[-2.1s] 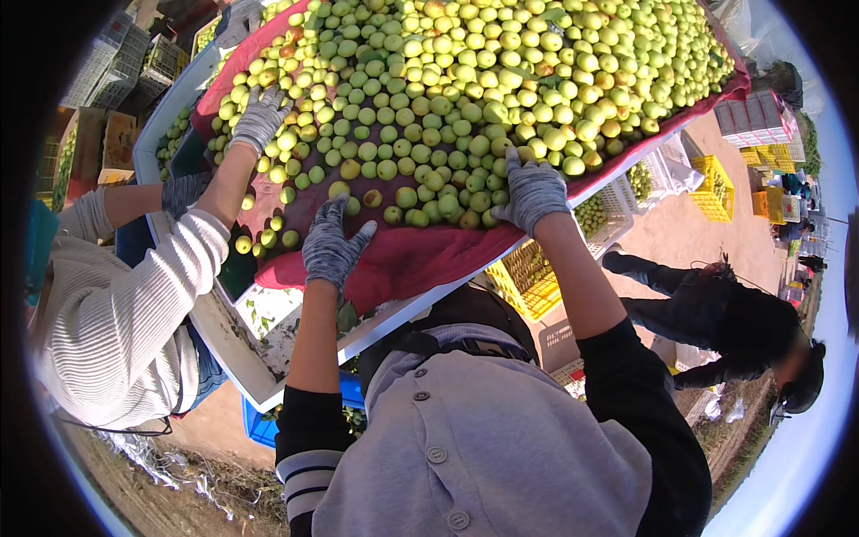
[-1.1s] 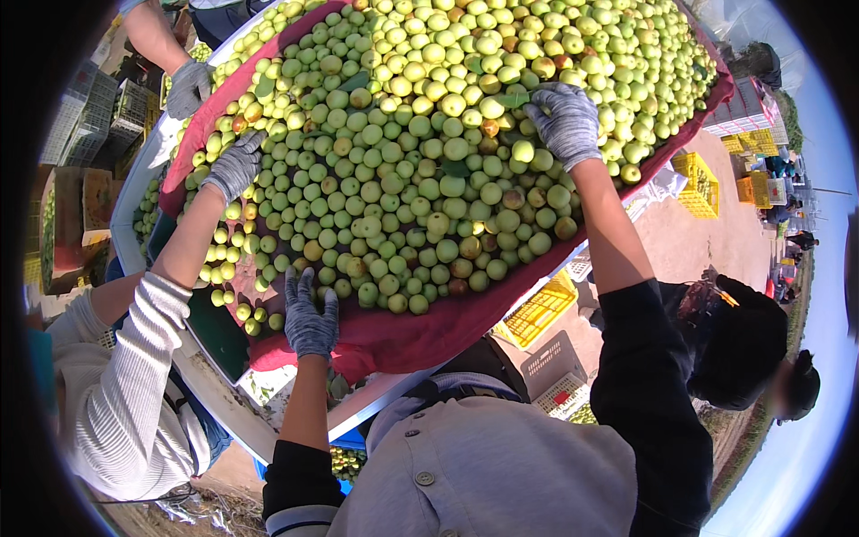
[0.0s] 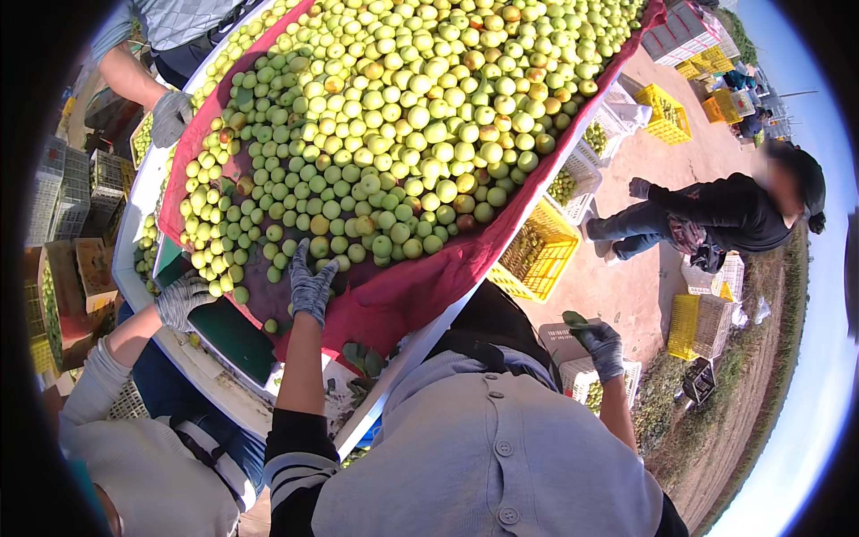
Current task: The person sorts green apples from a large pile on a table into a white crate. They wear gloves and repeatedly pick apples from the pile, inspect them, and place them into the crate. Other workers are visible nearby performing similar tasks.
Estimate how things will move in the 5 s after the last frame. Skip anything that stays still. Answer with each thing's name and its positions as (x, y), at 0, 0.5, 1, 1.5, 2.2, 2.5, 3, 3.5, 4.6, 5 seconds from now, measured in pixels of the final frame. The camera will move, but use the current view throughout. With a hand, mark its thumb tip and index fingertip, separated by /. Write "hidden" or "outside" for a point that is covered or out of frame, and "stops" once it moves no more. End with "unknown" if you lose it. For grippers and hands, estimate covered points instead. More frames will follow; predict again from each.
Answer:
left hand: (333, 264)/(304, 241) (328, 261)/(311, 239) (313, 252)/(309, 248) (295, 258)/(303, 253) (369, 431)/(363, 423) (380, 489)/(364, 485) (348, 327)/(331, 307) (349, 269)/(299, 242) (304, 263)/(269, 247) (301, 273)/(261, 259)
right hand: (581, 332)/(583, 325) (509, 265)/(499, 249) (415, 247)/(409, 215) (410, 238)/(407, 193) (406, 235)/(401, 196) (409, 234)/(402, 199) (406, 243)/(399, 203) (406, 233)/(403, 204) (384, 263)/(385, 258) (392, 267)/(392, 263)

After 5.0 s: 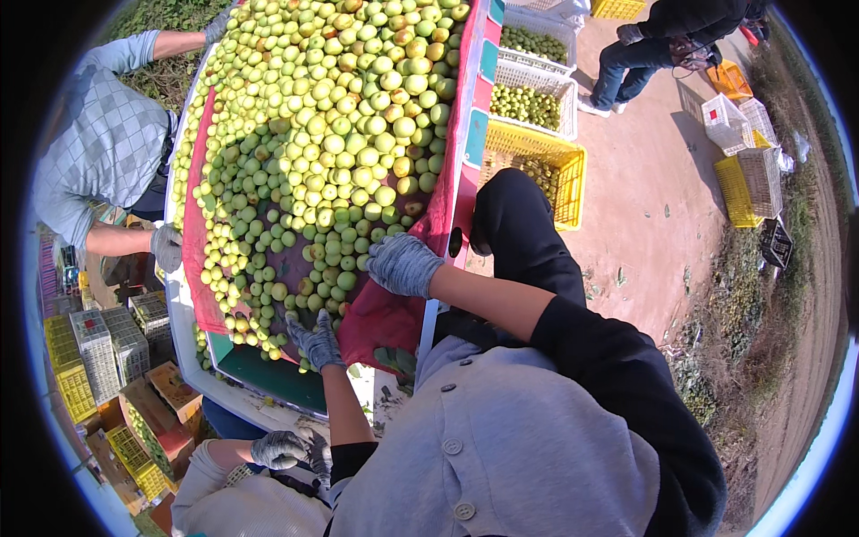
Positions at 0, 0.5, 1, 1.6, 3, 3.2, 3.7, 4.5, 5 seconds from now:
left hand: (323, 310)/(288, 314) (313, 311)/(287, 317) (316, 313)/(282, 316) (271, 295)/(262, 281) (338, 341)/(295, 350) (329, 342)/(295, 352) (312, 344)/(296, 350) (324, 352)/(318, 352) (313, 352)/(310, 350)
right hand: (379, 272)/(380, 268) (376, 273)/(379, 269) (380, 266)/(369, 254) (366, 279)/(350, 272) (359, 207)/(334, 181) (375, 244)/(336, 215) (327, 182)/(309, 146) (275, 129)/(257, 113) (335, 207)/(324, 205)

